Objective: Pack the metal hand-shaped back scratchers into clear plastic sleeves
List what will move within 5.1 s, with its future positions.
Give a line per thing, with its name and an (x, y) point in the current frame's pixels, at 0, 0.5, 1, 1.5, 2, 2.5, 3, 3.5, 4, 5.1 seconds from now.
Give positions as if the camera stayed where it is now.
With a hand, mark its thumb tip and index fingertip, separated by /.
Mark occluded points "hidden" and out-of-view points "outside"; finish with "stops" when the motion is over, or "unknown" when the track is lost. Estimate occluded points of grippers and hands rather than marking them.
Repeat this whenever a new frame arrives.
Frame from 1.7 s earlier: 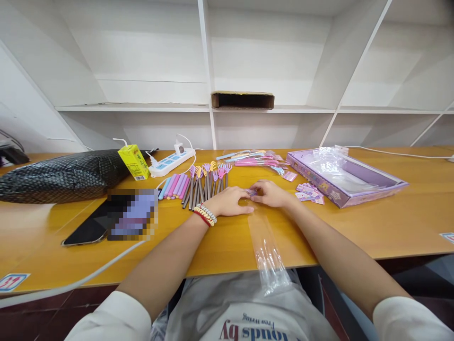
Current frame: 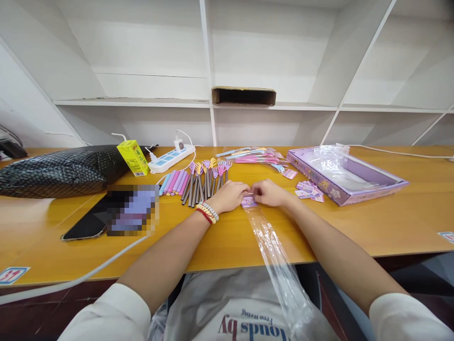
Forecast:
clear plastic sleeve: (274, 258) (264, 254) (262, 251) (285, 247) (266, 255) (256, 254) (240, 250) (245, 252) (244, 251) (263, 249)
small pink label card: (249, 202) (248, 202) (245, 200) (246, 200) (249, 201) (250, 200) (249, 198) (248, 198) (248, 200) (249, 191)
left hand: (247, 193)/(250, 195) (244, 191)/(249, 188) (240, 185)/(243, 180) (243, 184)/(247, 183) (248, 190)/(250, 185) (247, 190)/(251, 180) (247, 188)/(252, 184) (247, 189)/(253, 185) (247, 191)/(252, 184) (250, 198)/(252, 180)
right hand: (257, 197)/(253, 198) (253, 195)/(251, 193) (251, 196)/(247, 194) (248, 203)/(247, 195) (249, 200)/(253, 196) (251, 191)/(253, 194) stops

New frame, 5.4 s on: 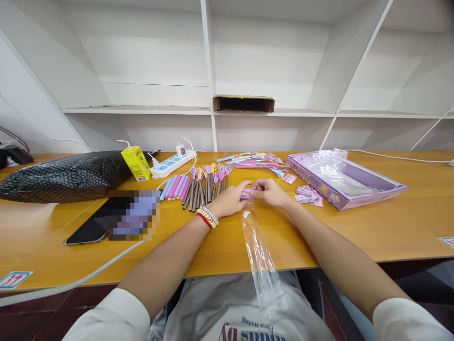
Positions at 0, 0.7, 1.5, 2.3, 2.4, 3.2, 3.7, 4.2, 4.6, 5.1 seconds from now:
clear plastic sleeve: (260, 252) (257, 247) (257, 245) (258, 245) (259, 245) (260, 248) (249, 251) (265, 247) (272, 247) (269, 243)
small pink label card: (249, 194) (255, 178) (243, 181) (300, 191) (301, 192) (302, 192) hidden hidden hidden hidden
left hand: (248, 203)/(252, 185) (246, 198)/(244, 186) (236, 180)/(238, 187) (245, 193)/(244, 193) (245, 193)/(245, 193) (250, 202)/(248, 192) (253, 205)/(255, 195) (249, 193)/(252, 188) stops
right hand: (250, 194)/(255, 193) (256, 178)/(259, 182) (251, 194)/(246, 188) (295, 185)/(302, 182) (295, 182)/(303, 180) (254, 193)/(253, 195) (251, 198)/(255, 200) (250, 195)/(250, 196) stops

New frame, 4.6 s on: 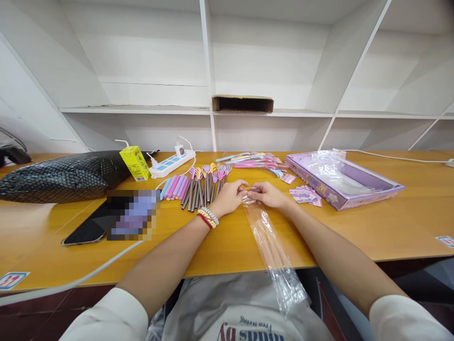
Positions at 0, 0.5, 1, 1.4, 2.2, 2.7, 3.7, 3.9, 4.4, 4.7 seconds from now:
clear plastic sleeve: (270, 246) (268, 243) (270, 244) (282, 244) (273, 219) (260, 195) (272, 196) (287, 177) (330, 170) (342, 168)
left hand: (246, 192)/(249, 187) (245, 193)/(249, 186) (246, 197)/(251, 188) (247, 198)/(250, 191) (237, 182)/(238, 183) (222, 172)/(221, 169) (246, 182)/(242, 183) (254, 193)/(249, 191) (254, 200)/(253, 198) (255, 201)/(254, 197)
right hand: (248, 194)/(251, 198) (249, 192)/(251, 196) (248, 194)/(250, 198) (248, 199)/(250, 201) (252, 202)/(252, 202) (259, 194)/(252, 196) (260, 176)/(256, 175) (295, 150)/(291, 151) unknown

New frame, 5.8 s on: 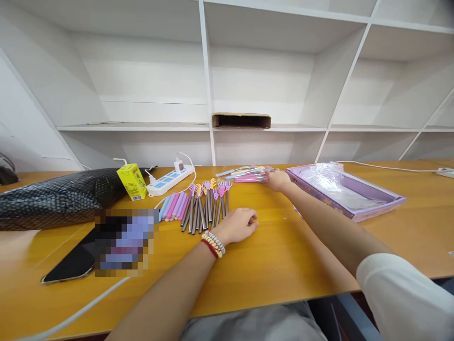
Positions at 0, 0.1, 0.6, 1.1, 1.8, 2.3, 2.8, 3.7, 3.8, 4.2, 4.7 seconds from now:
clear plastic sleeve with pink label: hidden hidden (255, 175) (255, 191) (251, 203) (220, 182) (219, 170) (226, 166) (223, 167) (219, 169) (212, 176)
pink telescopic back scratcher: hidden hidden (253, 175) (254, 188) (249, 203) (225, 186) (227, 180) (234, 178) (232, 178) (227, 180) (224, 182)
left hand: (258, 223)/(257, 223) (258, 223)/(256, 223) (258, 224)/(257, 223) (220, 181)/(238, 194) (255, 204)/(250, 208) (235, 188)/(233, 190) unknown
right hand: (267, 180)/(267, 176) (268, 180)/(268, 178) (275, 173)/(274, 171) (281, 181)/(277, 180) (266, 194)/(260, 186) (255, 211)/(255, 211) (246, 214)/(245, 211) (246, 211)/(246, 210) (246, 211)/(246, 209) (246, 210)/(245, 204) (250, 208)/(247, 204)

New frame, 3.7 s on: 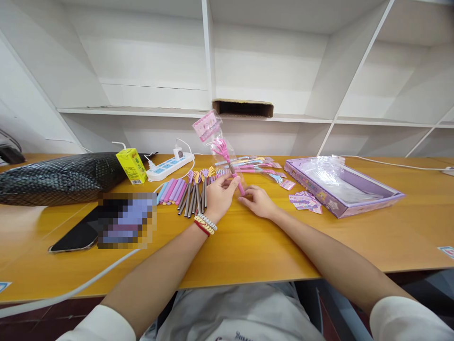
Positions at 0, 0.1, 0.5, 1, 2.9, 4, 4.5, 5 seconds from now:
clear plastic sleeve with pink label: (223, 154) (219, 155) (215, 157) (208, 164) hidden (240, 223) (245, 217) (245, 215)
pink telescopic back scratcher: (230, 167) (228, 167) (223, 168) (219, 170) (243, 182) (260, 181) (282, 174) (266, 184)
right hand: (240, 199)/(241, 198) (241, 199)/(241, 198) (241, 198)/(240, 193) (244, 196)/(242, 193) (262, 192)/(256, 190) (261, 183)/(259, 186) (273, 172)/(269, 185) (261, 176)/(253, 187)

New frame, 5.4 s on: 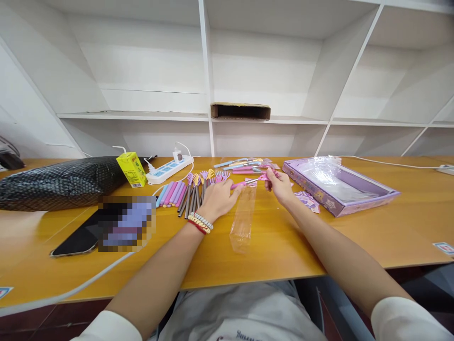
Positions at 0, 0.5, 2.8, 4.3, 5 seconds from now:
pink telescopic back scratcher: (255, 180) (259, 165) (260, 171) (250, 180) (257, 186)
left hand: (240, 187)/(233, 192) (176, 167)/(176, 178) (176, 179)/(174, 180) (234, 187)/(226, 188) (246, 193)/(245, 193)
right hand: (269, 169)/(268, 182) (359, 148)/(350, 161) unknown

